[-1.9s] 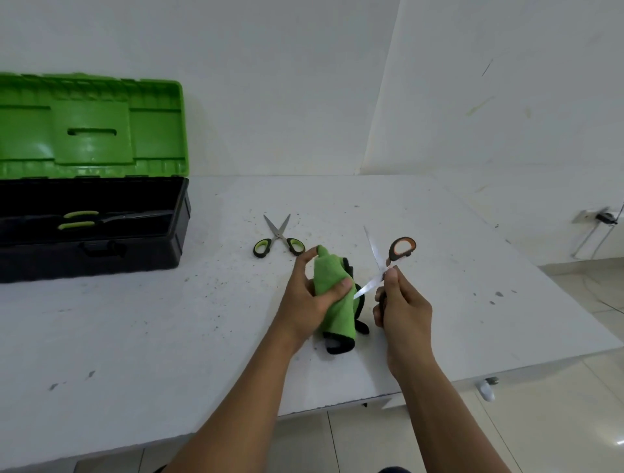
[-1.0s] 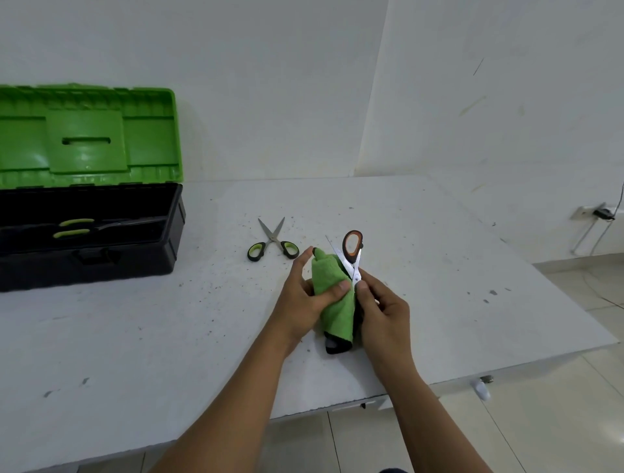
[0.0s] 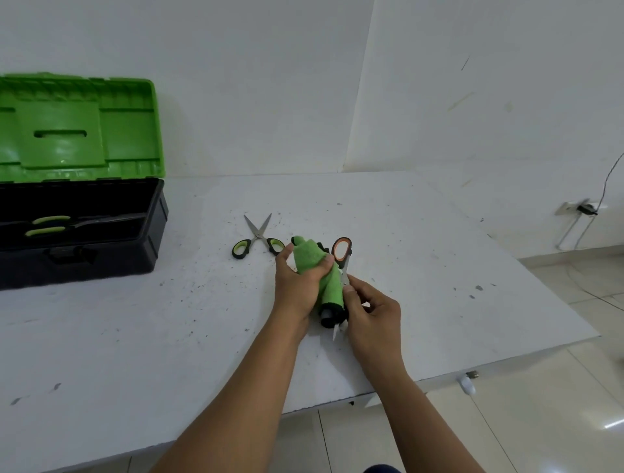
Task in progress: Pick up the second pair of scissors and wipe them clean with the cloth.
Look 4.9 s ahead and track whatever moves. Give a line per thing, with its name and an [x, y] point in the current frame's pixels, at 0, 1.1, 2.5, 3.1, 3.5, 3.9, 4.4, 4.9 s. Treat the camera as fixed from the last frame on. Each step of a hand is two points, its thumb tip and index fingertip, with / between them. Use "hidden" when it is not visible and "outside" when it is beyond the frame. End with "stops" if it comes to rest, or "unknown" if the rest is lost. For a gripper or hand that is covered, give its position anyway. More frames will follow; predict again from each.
orange-and-black scissors: [344, 273] [351, 256] [350, 276] [348, 275] [353, 273] [349, 270] [352, 257] [351, 259]
green cloth with black trim: [324, 281] [334, 283] [307, 279] [317, 286] [325, 289] [323, 286] [334, 289] [338, 288]
left hand: [333, 259]/[300, 246] [343, 264]/[298, 242] [332, 269]/[298, 245] [291, 267]/[282, 242] [312, 283]/[317, 246] [325, 257]/[309, 256] [347, 264]/[323, 248] [339, 261]/[308, 243]
right hand: [350, 287]/[337, 274] [352, 284]/[343, 262] [356, 285]/[353, 263] [354, 284]/[352, 265] [358, 283]/[356, 266] [352, 283]/[352, 265] [352, 289]/[341, 298] [347, 284]/[333, 285]

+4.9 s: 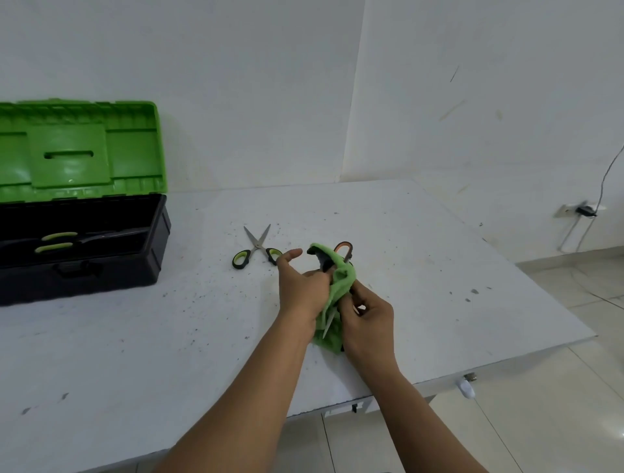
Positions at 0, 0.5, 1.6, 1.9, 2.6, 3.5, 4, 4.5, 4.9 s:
orange-and-black scissors: [345, 265] [337, 281] [352, 277] [351, 279] [357, 268] [359, 267] [359, 280] [354, 267] [355, 268]
green cloth with black trim: [334, 295] [322, 287] [327, 286] [334, 292] [343, 290] [345, 288] [323, 281] [344, 293] [343, 291]
left hand: [334, 268]/[304, 252] [312, 245]/[286, 240] [323, 250]/[294, 247] [334, 260]/[304, 249] [339, 266]/[312, 250] [338, 267]/[313, 252] [326, 242]/[301, 248] [348, 271]/[318, 258] [343, 266]/[315, 256]
right hand: [343, 290]/[328, 291] [341, 294]/[339, 276] [354, 285]/[358, 264] [347, 293]/[335, 278] [351, 291]/[338, 290] [352, 294]/[340, 278] [362, 284]/[373, 265] [352, 288]/[339, 279] [352, 293]/[340, 275]

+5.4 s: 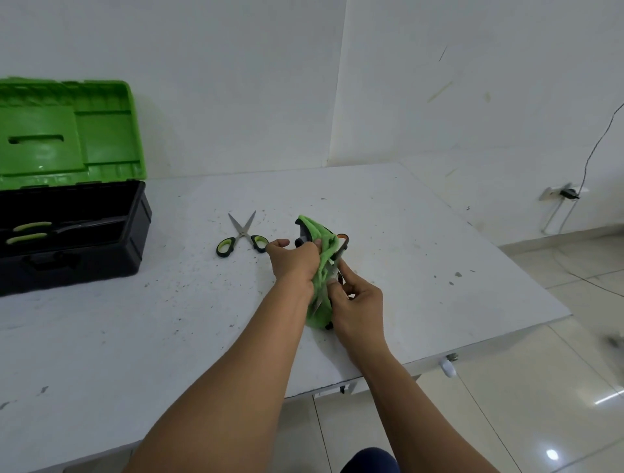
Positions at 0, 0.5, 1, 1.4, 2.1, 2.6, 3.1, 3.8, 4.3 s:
orange-and-black scissors: [334, 268] [340, 262] [338, 268] [345, 262] [361, 258] [345, 255] [355, 259] [351, 266] [356, 269]
green cloth with black trim: [323, 272] [317, 268] [325, 270] [296, 262] [322, 280] [324, 284] [324, 284] [323, 291] [325, 294]
left hand: [317, 243]/[290, 241] [326, 234]/[303, 240] [328, 242]/[299, 242] [285, 222]/[261, 232] [296, 232]/[322, 245] [337, 270]/[335, 258] [335, 262]/[333, 252] [344, 253]/[328, 255] [347, 262]/[345, 271]
right hand: [332, 278]/[334, 249] [341, 272]/[348, 247] [337, 273]/[343, 249] [345, 269]/[345, 258] [367, 266]/[361, 256] [359, 266]/[361, 242] [358, 259]/[350, 260] [347, 265]/[340, 270] [349, 272]/[339, 272]

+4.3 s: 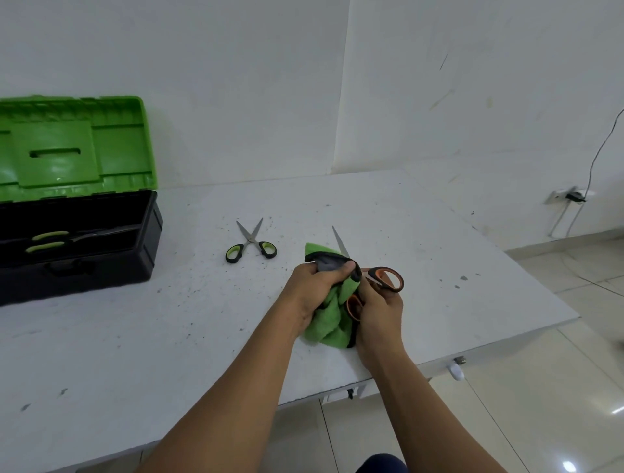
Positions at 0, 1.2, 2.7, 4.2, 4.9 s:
green cloth with black trim: [332, 297] [343, 291] [345, 291] [332, 288] [309, 291]
left hand: [354, 267]/[351, 275] [346, 253]/[322, 246] [348, 260]/[292, 248] [320, 255]/[290, 259] [339, 272]/[320, 234]
right hand: [355, 276]/[345, 276] [353, 281]/[349, 285] [364, 271]/[362, 274] [370, 272]/[369, 275] [370, 270]/[369, 266]

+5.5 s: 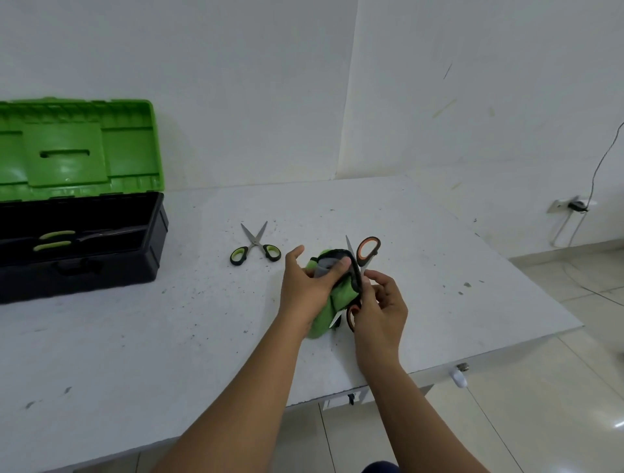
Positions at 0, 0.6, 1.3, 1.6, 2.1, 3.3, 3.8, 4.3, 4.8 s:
orange-and-black scissors: [361, 272] [364, 274] [360, 262] [351, 259] [352, 261] [349, 257] [355, 258] [352, 271] [351, 257]
green cloth with black trim: [332, 293] [336, 291] [340, 294] [334, 287] [338, 290] [341, 293] [338, 282] [316, 278] [337, 289]
left hand: [348, 256]/[305, 245] [337, 270]/[313, 250] [347, 273]/[323, 249] [327, 270]/[307, 248] [333, 272]/[310, 249] [340, 271]/[318, 256] [331, 260]/[312, 245] [304, 248]/[290, 239] [335, 274]/[316, 251]
right hand: [365, 279]/[360, 275] [372, 279]/[368, 277] [358, 291]/[355, 284] [350, 286]/[346, 283] [351, 287]/[347, 279] [350, 290]/[348, 275] [353, 282]/[350, 272] [358, 278]/[354, 275] [366, 283]/[365, 272]

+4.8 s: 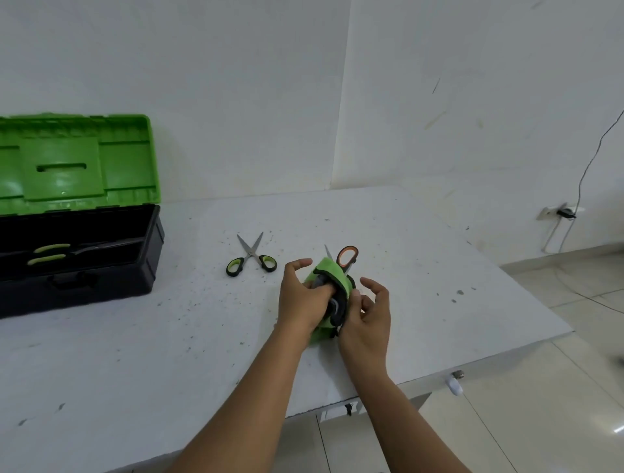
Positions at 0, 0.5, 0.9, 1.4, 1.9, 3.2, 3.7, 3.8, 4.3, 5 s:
orange-and-black scissors: [346, 267] [329, 259] [338, 260] [354, 274] [344, 265] [361, 272] [346, 265] [340, 266] [303, 245] [287, 266]
green cloth with black trim: [332, 298] [327, 298] [333, 297] [335, 308] [335, 303] [326, 324] [319, 327] [319, 327] [316, 311] [313, 325]
left hand: [330, 284]/[312, 261] [323, 281]/[305, 257] [330, 282]/[304, 249] [334, 297]/[316, 266] [334, 287]/[315, 260] [329, 268]/[329, 284] [330, 255]/[347, 260] [328, 255]/[346, 254] [288, 234]/[306, 229] [271, 250]/[287, 245]
right hand: [361, 293]/[360, 281] [348, 285]/[336, 315] [359, 288]/[348, 318] [376, 292]/[367, 318] [369, 293]/[363, 319] [378, 286]/[366, 316] [358, 279]/[330, 296] [354, 278]/[329, 304] [332, 317]/[333, 282] [317, 290]/[308, 265]

